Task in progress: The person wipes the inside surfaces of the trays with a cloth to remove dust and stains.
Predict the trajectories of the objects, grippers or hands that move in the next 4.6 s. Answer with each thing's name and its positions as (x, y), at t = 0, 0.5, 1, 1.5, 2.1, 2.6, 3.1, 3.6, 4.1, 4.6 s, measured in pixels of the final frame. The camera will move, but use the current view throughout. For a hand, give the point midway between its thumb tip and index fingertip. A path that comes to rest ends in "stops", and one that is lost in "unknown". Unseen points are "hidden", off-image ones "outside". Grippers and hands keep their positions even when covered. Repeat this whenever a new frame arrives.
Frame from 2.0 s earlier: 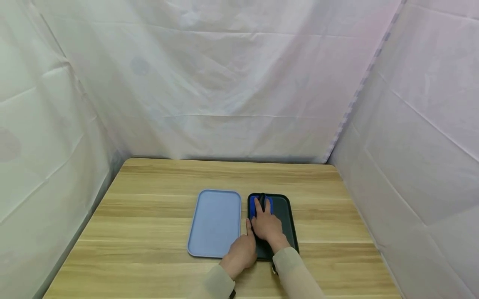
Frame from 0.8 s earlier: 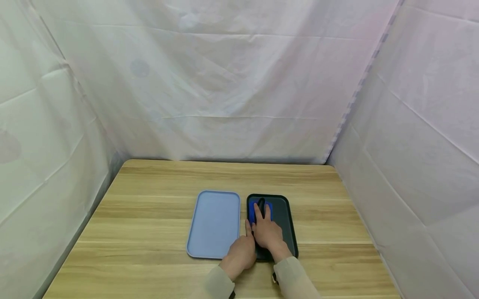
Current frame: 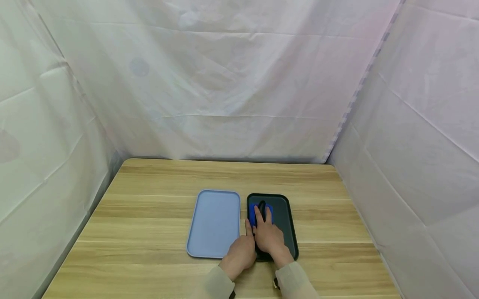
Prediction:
blue scrubbing pad with black handle: (261, 221) (262, 222) (263, 223) (264, 224) (267, 224) (271, 225) (275, 226) stops
right hand: (254, 218) (254, 219) (254, 220) (256, 221) (261, 222) (265, 223) (269, 224) stops

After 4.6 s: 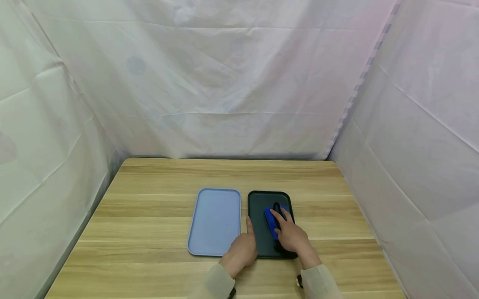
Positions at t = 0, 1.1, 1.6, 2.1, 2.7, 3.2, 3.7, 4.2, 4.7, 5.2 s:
blue scrubbing pad with black handle: (278, 223) (278, 215) (275, 211) (274, 210) (271, 209) (268, 209) (264, 208) (263, 209) stops
right hand: (273, 222) (272, 212) (270, 207) (268, 205) (265, 204) (262, 204) (257, 203) (255, 204) (254, 206) (255, 209)

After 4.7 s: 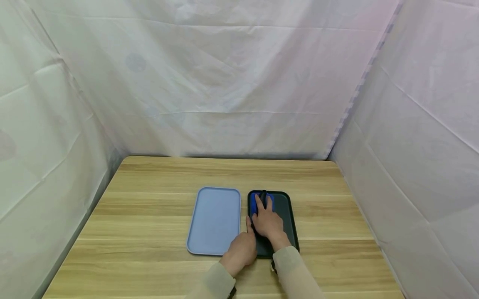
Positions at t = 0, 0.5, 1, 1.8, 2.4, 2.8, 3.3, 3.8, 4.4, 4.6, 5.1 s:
blue scrubbing pad with black handle: (262, 208) (262, 212) (263, 215) (263, 219) (264, 221) (272, 222) (275, 222) (277, 222) (282, 220) (286, 217) (301, 208)
right hand: (254, 205) (254, 208) (254, 211) (255, 217) (256, 218) (265, 218) (268, 219) (271, 221) (276, 215) (282, 210) (299, 201)

